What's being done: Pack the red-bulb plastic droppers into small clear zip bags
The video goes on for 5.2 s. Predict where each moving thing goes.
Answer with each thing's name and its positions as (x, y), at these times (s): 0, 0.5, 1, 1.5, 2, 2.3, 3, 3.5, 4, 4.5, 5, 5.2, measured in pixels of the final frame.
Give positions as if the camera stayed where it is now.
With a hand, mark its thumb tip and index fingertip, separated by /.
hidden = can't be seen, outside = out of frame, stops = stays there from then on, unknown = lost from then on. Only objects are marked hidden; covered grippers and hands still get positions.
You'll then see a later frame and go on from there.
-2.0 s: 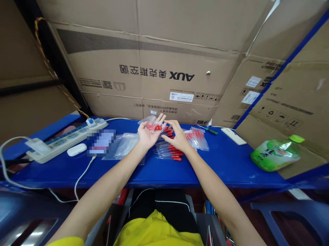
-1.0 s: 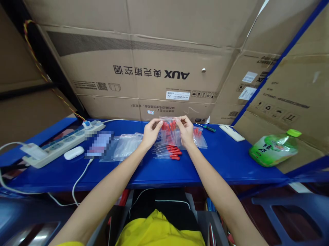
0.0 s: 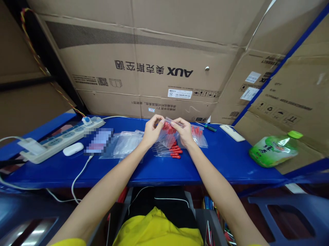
clear zip bag of red-bulb droppers: (167, 134) (165, 135) (166, 137) (165, 138) (165, 139) (165, 136) (166, 135) (164, 133) (163, 135) (164, 135) (172, 127) (189, 125)
left hand: (166, 120)/(164, 123) (167, 119)/(164, 123) (168, 121)/(167, 125) (168, 122)/(166, 126) (169, 124)/(167, 126) (165, 121)/(164, 124) (169, 124)/(168, 124) (165, 120)/(164, 122) (169, 123)/(166, 126) (172, 125)/(169, 126) (162, 117)/(165, 117) (165, 125)/(167, 124)
right hand: (171, 124)/(172, 126) (169, 125)/(169, 126) (169, 125)/(170, 127) (168, 126)/(168, 127) (168, 125)/(168, 127) (169, 125)/(170, 128) (170, 124)/(172, 126) (171, 123)/(173, 126) (169, 125)/(171, 127) (170, 124)/(172, 127) (176, 121)/(177, 121) (193, 118)/(194, 117)

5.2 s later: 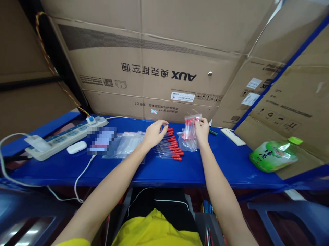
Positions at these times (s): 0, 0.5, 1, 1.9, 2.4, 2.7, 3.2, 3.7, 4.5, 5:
clear zip bag of red-bulb droppers: (191, 128) (190, 137) (199, 137) stops
small clear zip bag: (129, 144) (129, 144) (132, 143) (150, 131) (155, 127) (167, 128) (171, 124) (167, 125) (168, 124) (173, 125)
left hand: (168, 127)/(169, 125) (161, 126)/(163, 124) (142, 133)/(138, 132) (150, 128)/(148, 120) (150, 125)/(154, 124) (162, 127)/(166, 128) (165, 128)/(169, 127) (169, 128)/(167, 134) (168, 132)/(166, 134) (175, 135)/(173, 137)
right hand: (195, 121)/(196, 120) (197, 127)/(199, 122) (175, 132)/(173, 132) (174, 130)/(174, 130) (175, 128)/(174, 128) (174, 126)/(172, 126) (176, 124)/(176, 125) (168, 131)/(169, 132) (177, 129)/(176, 127) (177, 128)/(174, 125)

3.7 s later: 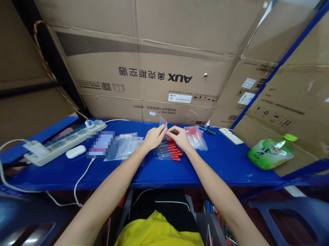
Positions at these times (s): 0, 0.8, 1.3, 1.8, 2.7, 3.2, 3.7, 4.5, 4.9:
small clear zip bag: (164, 127) (166, 125) (170, 127) (164, 128) (154, 126) (145, 125) (144, 125) (142, 125) (154, 127)
left hand: (167, 129)/(165, 135) (166, 133)/(165, 136) (173, 136)/(172, 139) (166, 124)/(168, 120) (162, 122)/(160, 120) (151, 118)/(150, 119) (147, 118)/(148, 119) (143, 117)/(145, 117) (160, 123)/(162, 123)
right hand: (166, 132)/(168, 134) (175, 130)/(175, 128) (175, 129)/(172, 126) (168, 129)/(172, 126) (168, 130)/(164, 131) (176, 136)/(172, 137) (174, 138)/(172, 138) (167, 134)/(165, 132) (163, 134)/(162, 133)

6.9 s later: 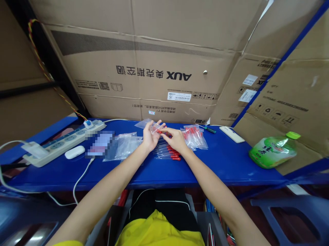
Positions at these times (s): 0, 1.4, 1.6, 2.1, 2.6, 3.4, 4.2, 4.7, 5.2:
small clear zip bag: (148, 126) (140, 124) (135, 124) (148, 125) (151, 125) (141, 125) (140, 124) (152, 125) (155, 126)
red-bulb plastic dropper: hidden (164, 132) (165, 124) (157, 132) (156, 128) hidden hidden hidden hidden
red-bulb plastic dropper: hidden hidden hidden hidden hidden (165, 142) (165, 125) (161, 129) (159, 129)
left hand: (154, 122)/(154, 122) (144, 119)/(143, 120) (138, 119)/(138, 120) (154, 121)/(154, 121) (160, 126)/(159, 118) (144, 121)/(144, 121) (143, 120)/(143, 120) (157, 124)/(158, 120) (160, 125)/(162, 121)
right hand: (162, 134)/(159, 132) (171, 129)/(171, 129) (174, 125)/(175, 125) (160, 135)/(161, 134) (163, 133)/(160, 132) (174, 138)/(170, 137) (175, 127)/(173, 126) (167, 130)/(169, 131) (166, 131)/(168, 129)

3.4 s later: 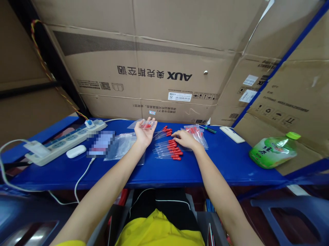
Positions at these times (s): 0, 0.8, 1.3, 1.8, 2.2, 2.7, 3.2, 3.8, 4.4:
small clear zip bag: (142, 125) (140, 124) (153, 125) (156, 126) (156, 125) (156, 128) (152, 127) (143, 126) (142, 125)
red-bulb plastic dropper: (166, 142) (166, 125) (162, 129) (160, 129) hidden hidden hidden hidden hidden
red-bulb plastic dropper: hidden hidden hidden hidden hidden hidden hidden (165, 142) (164, 131)
left hand: (144, 121)/(144, 121) (144, 120)/(144, 120) (158, 123)/(159, 120) (161, 125)/(163, 121) (160, 126)/(163, 121) (160, 127)/(162, 125) (156, 125)/(156, 123) (145, 121)/(146, 121) (143, 121)/(144, 121)
right hand: (174, 138)/(171, 137) (175, 127)/(174, 126) (167, 130)/(169, 131) (166, 131)/(169, 129) (166, 132)/(168, 133) (164, 133)/(168, 135) (166, 133)/(171, 132) (171, 145)/(172, 143) (169, 132)/(171, 133)

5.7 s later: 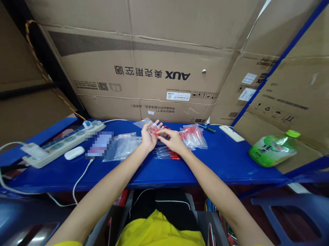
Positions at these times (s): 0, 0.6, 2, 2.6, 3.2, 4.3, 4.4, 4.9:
small clear zip bag: (147, 126) (152, 126) (157, 127) (154, 126) (168, 125) (163, 146) stops
left hand: (152, 123)/(153, 122) (157, 126)/(160, 122) (161, 127)/(162, 129) (153, 124)/(164, 118) (150, 115)/(154, 116) (168, 129)/(167, 131) (170, 131)/(168, 132) (170, 130)/(168, 133)
right hand: (159, 137)/(156, 135) (160, 133)/(163, 131) (162, 136)/(164, 137) (166, 134)/(162, 131) (180, 119)/(180, 120) (168, 131)/(170, 135) stops

